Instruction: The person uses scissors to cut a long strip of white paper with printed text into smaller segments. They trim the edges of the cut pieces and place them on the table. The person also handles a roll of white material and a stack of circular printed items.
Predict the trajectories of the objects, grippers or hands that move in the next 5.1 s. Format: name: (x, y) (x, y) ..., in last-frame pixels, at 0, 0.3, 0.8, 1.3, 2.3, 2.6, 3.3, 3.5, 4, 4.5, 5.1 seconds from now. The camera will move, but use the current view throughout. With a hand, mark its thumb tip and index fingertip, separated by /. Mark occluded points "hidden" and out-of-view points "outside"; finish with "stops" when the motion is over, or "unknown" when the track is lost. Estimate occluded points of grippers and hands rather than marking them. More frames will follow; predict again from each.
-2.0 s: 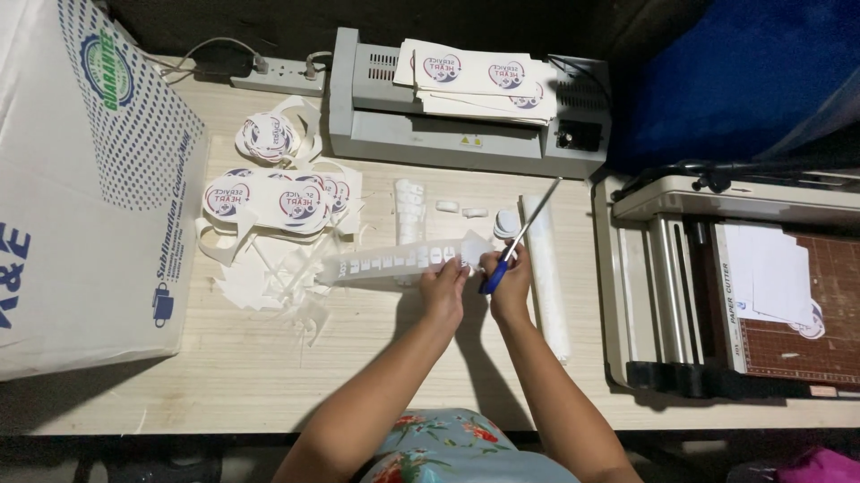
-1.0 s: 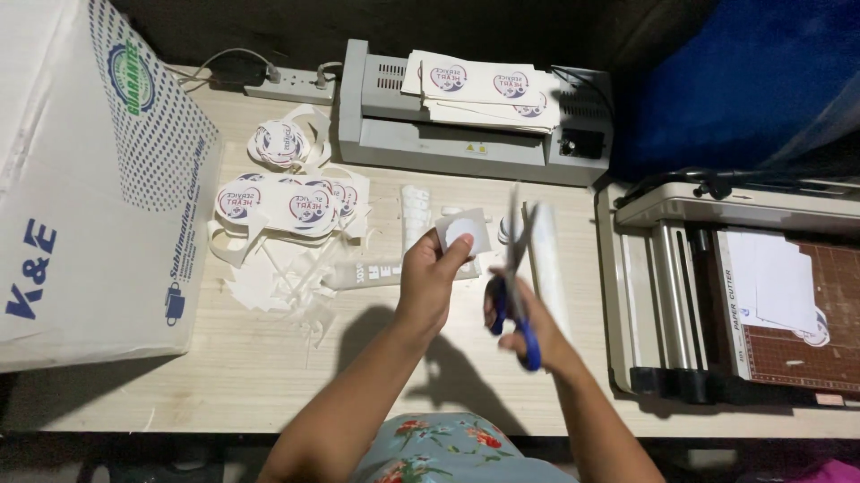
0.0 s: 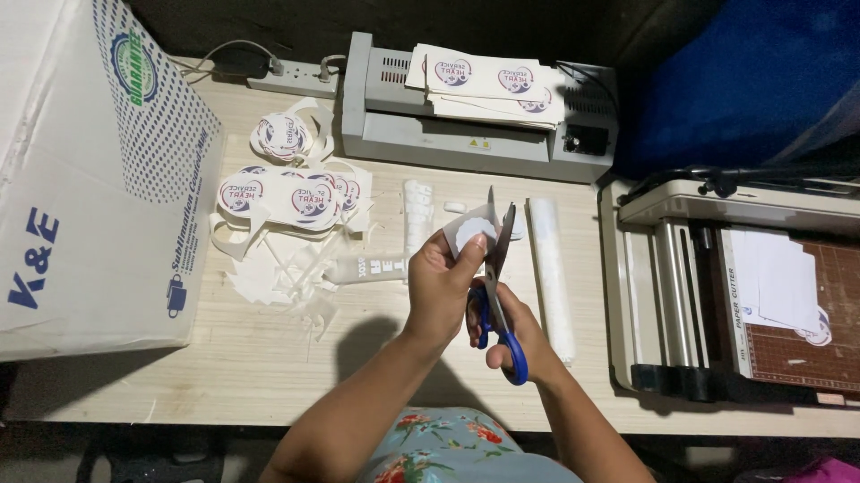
blue-handled scissors: (493, 286) (492, 285) (495, 284) (495, 286) (505, 289) (504, 290) (507, 292) (509, 296) (510, 296) (503, 292) (497, 286)
small film piece with white circle: (473, 233) (472, 230) (474, 233) (477, 239) (479, 244) (480, 246) (480, 251) (478, 252) (478, 254) (484, 251) (475, 239)
left hand: (478, 239)/(485, 234) (479, 236)/(484, 229) (482, 239)/(489, 234) (486, 243)/(491, 250) (487, 251)/(497, 238) (490, 255)/(499, 245) (487, 260)/(497, 248) (486, 261)/(499, 247) (487, 267)/(501, 254) (492, 275)/(485, 252) (488, 245)/(490, 255)
right hand: (495, 362)/(465, 282) (494, 360)/(465, 283) (497, 360)/(468, 282) (503, 361)/(468, 284) (505, 368)/(476, 290) (505, 368)/(473, 291) (512, 368)/(481, 294) (515, 372)/(486, 299) (514, 374)/(484, 300) (502, 361)/(479, 299) (500, 361)/(469, 282)

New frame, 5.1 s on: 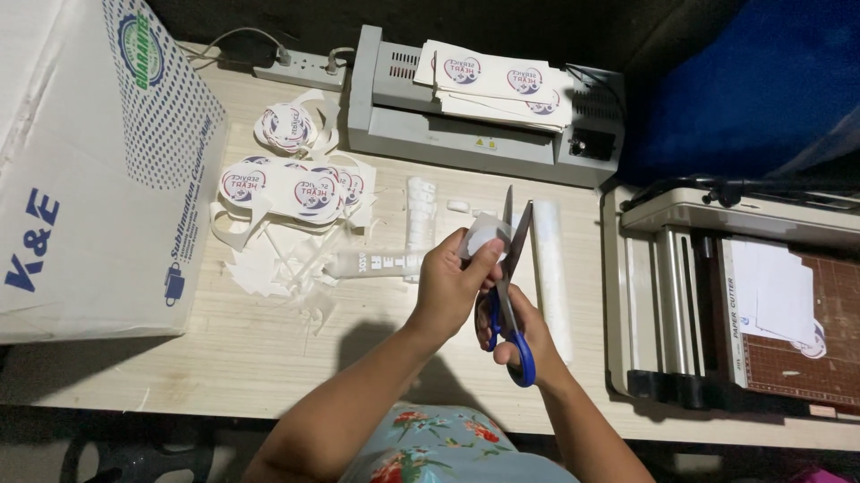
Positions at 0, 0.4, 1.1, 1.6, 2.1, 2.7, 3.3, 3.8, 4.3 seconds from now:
blue-handled scissors: (505, 286) (510, 282) (507, 273) (519, 279) (515, 280) (527, 284) (525, 283) (531, 285) (519, 278)
left hand: (498, 244)/(498, 254) (493, 240)/(495, 247) (496, 235)/(495, 244) (497, 238)/(495, 248) (503, 243)/(496, 256) (503, 254)/(500, 262) (506, 259)/(500, 267) (503, 268)/(489, 277) (503, 258)/(491, 251)
right hand: (507, 360)/(476, 281) (506, 355)/(486, 284) (518, 343)/(481, 272) (524, 349)/(498, 283) (529, 352)/(487, 285) (539, 358)/(506, 287) (543, 359)/(499, 287) (547, 356)/(514, 290) (526, 348)/(500, 285)

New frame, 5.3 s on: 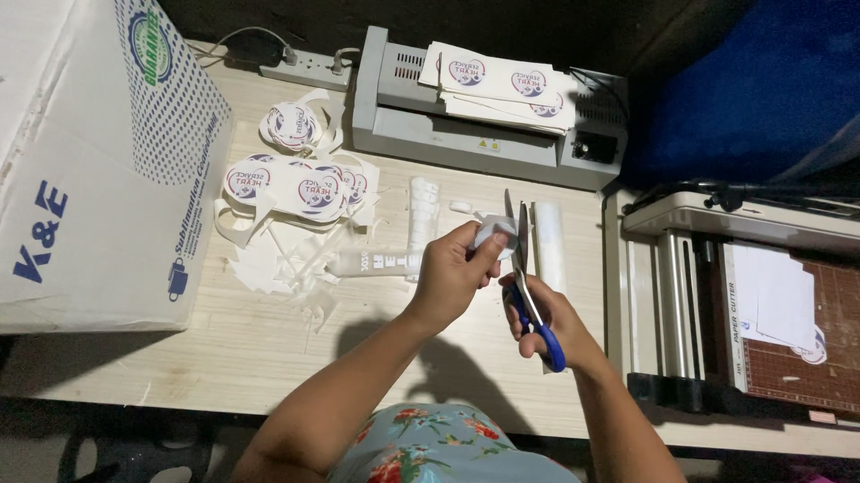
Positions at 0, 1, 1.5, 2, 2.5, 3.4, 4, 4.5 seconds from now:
small film piece with white circle: (494, 235) (499, 242) (499, 247) (497, 249) (501, 254) (500, 259) (492, 239) (493, 239)
left hand: (503, 240)/(507, 249) (506, 247)/(506, 259) (505, 252)/(501, 264) (504, 258)/(498, 272) (509, 263)/(495, 280) (509, 267)/(503, 278) (504, 243)/(505, 246) (501, 244)/(500, 257)
right hand: (529, 354)/(499, 284) (537, 357)/(495, 287) (546, 360)/(505, 290) (546, 365)/(509, 292) (551, 366)/(499, 295) (546, 369)/(501, 298) (513, 350)/(485, 284) (510, 353)/(486, 278)

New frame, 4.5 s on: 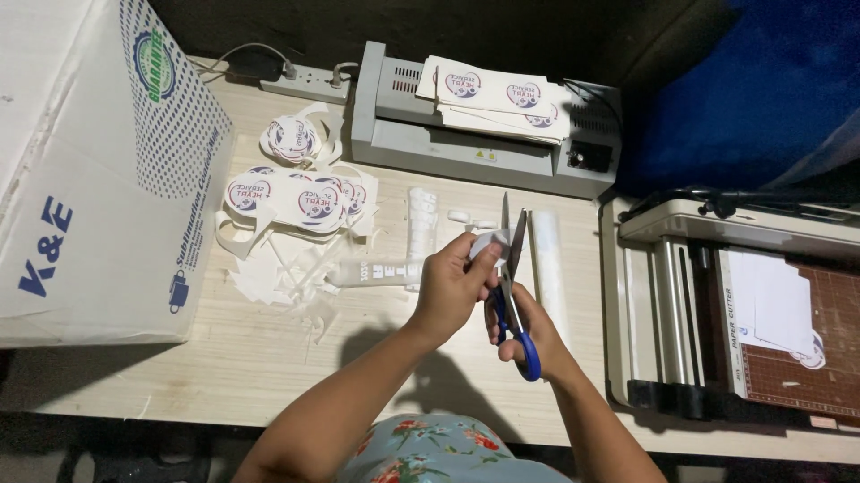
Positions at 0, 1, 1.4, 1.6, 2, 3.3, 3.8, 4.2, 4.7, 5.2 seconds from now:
blue-handled scissors: (508, 284) (520, 286) (518, 286) (513, 287) (519, 294) (530, 298) (511, 282) (501, 290) stops
left hand: (497, 250)/(497, 263) (496, 255)/(504, 258) (499, 254)/(505, 261) (498, 258)/(498, 271) (495, 266)/(501, 272) (504, 268)/(491, 279) (513, 256)/(506, 244) (495, 233)/(503, 248) (496, 242)/(499, 261) (497, 250)/(494, 273)
right hand: (507, 358)/(483, 284) (531, 364)/(496, 284) (524, 360)/(493, 290) (526, 365)/(486, 291) (530, 369)/(498, 297) (537, 370)/(511, 300) (504, 344)/(487, 291) (517, 359)/(475, 288) (513, 357)/(482, 287) (516, 360)/(480, 296)

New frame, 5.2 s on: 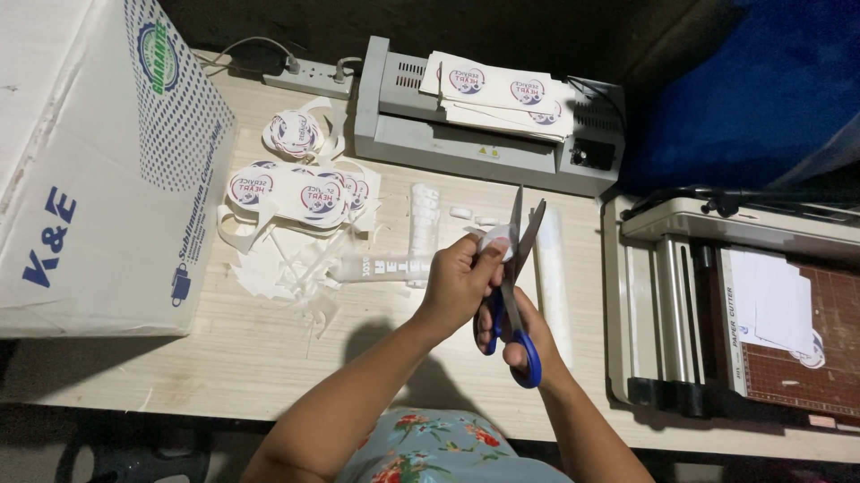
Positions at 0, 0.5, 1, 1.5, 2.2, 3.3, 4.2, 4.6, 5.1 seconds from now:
blue-handled scissors: (509, 286) (516, 285) (520, 287) (523, 287) (529, 288) (535, 295) (516, 296) (525, 281) (525, 287)
small film piece with white circle: (494, 244) (496, 242) (500, 245) (504, 248) (502, 250) (503, 257) (494, 256) (491, 261) (495, 311)
left hand: (501, 246)/(497, 269) (500, 244)/(506, 256) (503, 249)/(509, 262) (509, 250)/(508, 269) (502, 255)/(504, 270) (505, 266)/(496, 278) (499, 256)/(482, 276) (493, 259)/(490, 280) (490, 314)/(481, 319)
right hand: (520, 355)/(483, 292) (518, 358)/(492, 283) (524, 362)/(494, 283) (528, 360)/(495, 286) (538, 366)/(506, 289) (546, 375)/(513, 296) (528, 359)/(496, 304) (530, 324)/(500, 280) (501, 315)/(507, 291)

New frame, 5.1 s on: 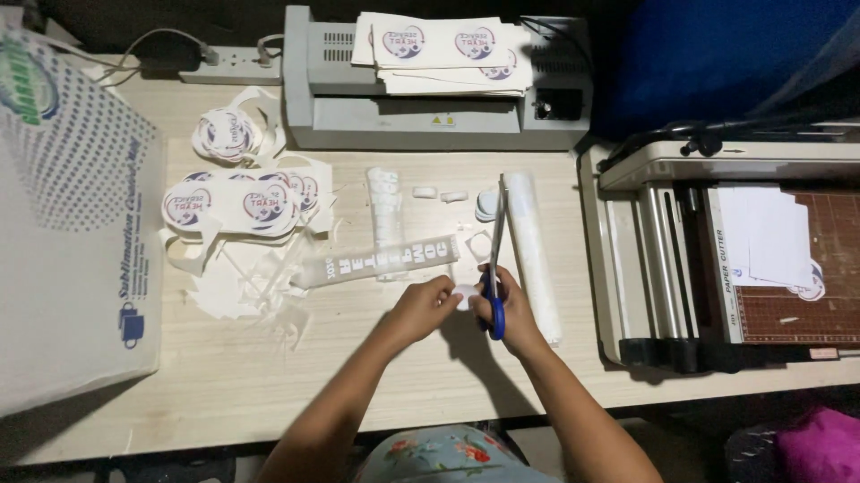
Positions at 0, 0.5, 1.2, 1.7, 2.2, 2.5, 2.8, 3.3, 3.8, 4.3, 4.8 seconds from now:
blue-handled scissors: (494, 264) (517, 254) (499, 247) (446, 225) (450, 215) (472, 196) (464, 214) (439, 251) (392, 299) (401, 296) (418, 290)
translucent strip with white lettering: (382, 262) (382, 262) (382, 262) (375, 266) (368, 257) (310, 190) (342, 141) (216, 249) (187, 277) (201, 271) (240, 265)
small film piece with white circle: (465, 297) (479, 215) (480, 204) stops
left hand: (460, 300)/(453, 304) (473, 220)/(469, 211) (472, 247)/(465, 223) outside/(374, 482) outside (368, 286)/(382, 286) (401, 243)/(409, 240) (364, 224)/(355, 208) (356, 224)/(353, 209) (366, 222)/(365, 209) (394, 232)/(396, 226)
right hand: (471, 300)/(477, 270) (491, 271)/(507, 255) (478, 270)/(489, 252) (455, 245)/(455, 220) (442, 246)/(442, 218) (431, 242)/(448, 205) (421, 261)/(441, 221) (409, 323)/(419, 245) (386, 389)/(376, 291) (378, 362)/(387, 300) (396, 343)/(402, 294)

